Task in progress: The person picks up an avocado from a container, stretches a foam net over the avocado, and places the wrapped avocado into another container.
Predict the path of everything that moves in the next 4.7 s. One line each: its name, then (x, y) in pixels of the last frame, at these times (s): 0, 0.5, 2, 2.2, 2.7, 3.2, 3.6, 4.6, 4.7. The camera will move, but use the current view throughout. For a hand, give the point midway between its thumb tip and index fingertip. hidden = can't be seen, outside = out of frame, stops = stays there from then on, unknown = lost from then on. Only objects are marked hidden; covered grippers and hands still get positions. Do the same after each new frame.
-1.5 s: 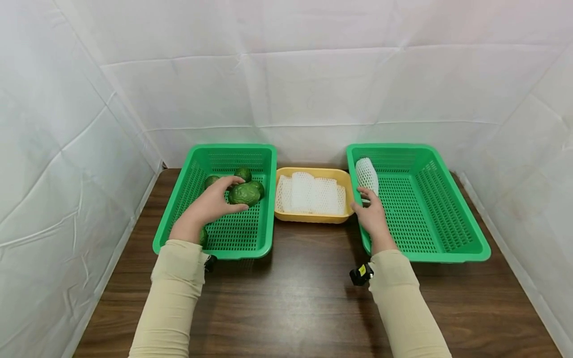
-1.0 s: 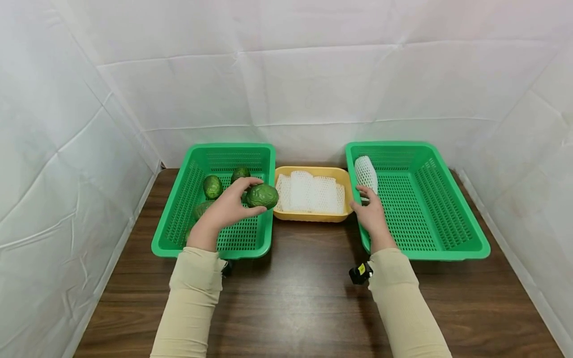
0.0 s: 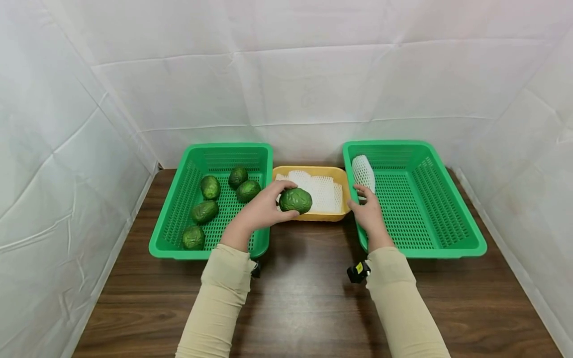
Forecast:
green avocado: (295, 201) (307, 211) (317, 230) (316, 231) (316, 235) (316, 239) stops
left hand: (300, 200) (310, 213) (319, 229) (319, 231) (318, 233) (319, 236) (319, 237) (294, 205) (292, 206)

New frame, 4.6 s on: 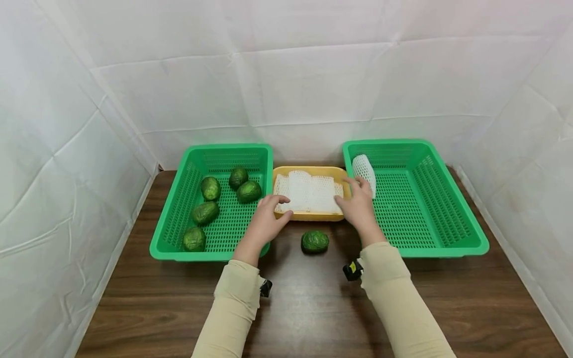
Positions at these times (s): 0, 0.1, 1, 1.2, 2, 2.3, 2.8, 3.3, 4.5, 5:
white foam net sleeve: (300, 190) (300, 190) (300, 191) (301, 190) (286, 195) (288, 199) (299, 197) (298, 200) (289, 207) (287, 206)
left hand: (295, 205) (293, 206) (290, 207) (290, 207) (280, 191) (286, 196) (283, 198) (293, 201) (298, 207) (296, 206)
right hand: (338, 187) (327, 187) (300, 193) (306, 191) (301, 194) (300, 195) (318, 187) (312, 191) (311, 235) (310, 238)

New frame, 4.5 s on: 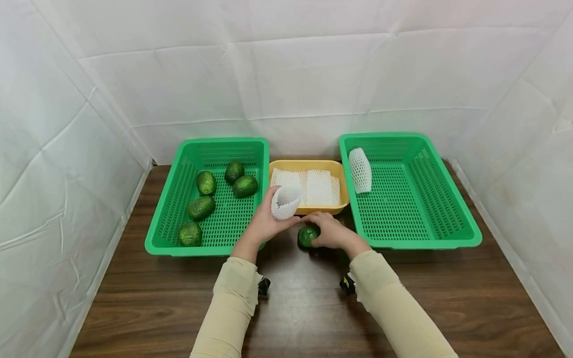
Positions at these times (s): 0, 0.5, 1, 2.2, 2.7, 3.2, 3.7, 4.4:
green avocado: (309, 236) (309, 233) (307, 232) (303, 184) (303, 186) (293, 194) (289, 194) (285, 198)
right hand: (308, 230) (307, 232) (305, 230) (309, 178) (302, 181) (294, 190) stops

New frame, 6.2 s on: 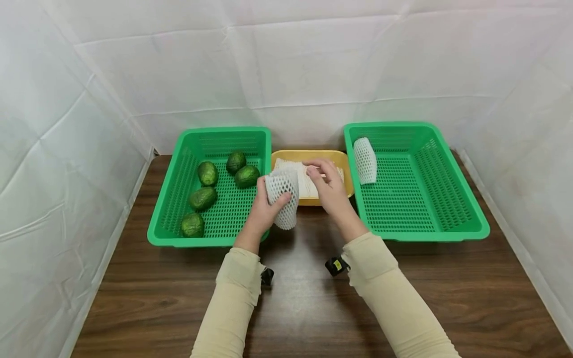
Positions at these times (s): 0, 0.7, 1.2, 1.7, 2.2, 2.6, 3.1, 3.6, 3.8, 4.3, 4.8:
green avocado: (282, 193) (284, 198) (283, 199) (287, 193) (293, 190) (292, 191) (292, 192) (294, 194) (295, 195) (355, 135) (395, 146)
white foam net sleeve: (283, 198) (284, 202) (283, 202) (286, 194) (291, 191) (291, 192) (291, 194) (293, 196) (295, 197) (355, 139) (395, 150)
left hand: (285, 184) (282, 183) (278, 183) (278, 179) (288, 184) (288, 184) (289, 184) (286, 182) (285, 183) (277, 188) (277, 192)
right hand: (303, 170) (288, 193) (285, 196) (291, 189) (294, 187) (295, 189) (293, 196) (294, 190) (296, 189) (357, 137) (400, 146)

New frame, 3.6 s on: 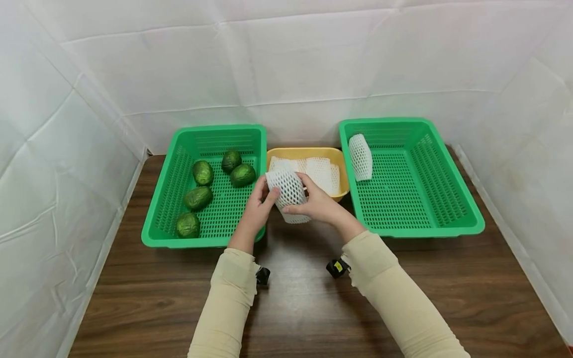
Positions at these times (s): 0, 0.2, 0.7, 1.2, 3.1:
green avocado: (289, 192) (290, 193) (351, 133) (391, 142) (380, 154)
white foam net sleeve: (289, 195) (290, 195) (351, 137) (391, 146) (379, 158)
left hand: (281, 180) (281, 182) (273, 186) stops
right hand: (290, 188) (292, 187) (352, 134) (396, 142) (372, 150)

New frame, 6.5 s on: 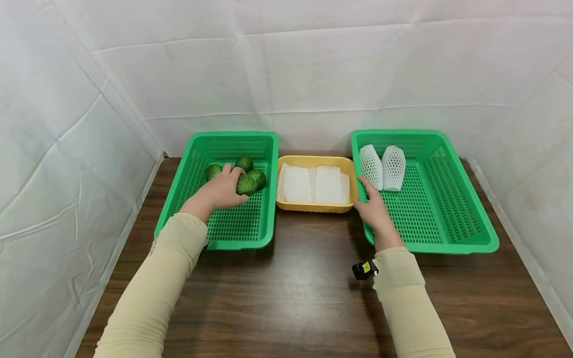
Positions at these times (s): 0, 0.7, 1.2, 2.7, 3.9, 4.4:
green avocado: (247, 185) (266, 185) (281, 186) (314, 201) (321, 230) (323, 236)
left hand: (252, 185) (271, 184) (285, 185) (317, 200) (322, 226) (324, 231)

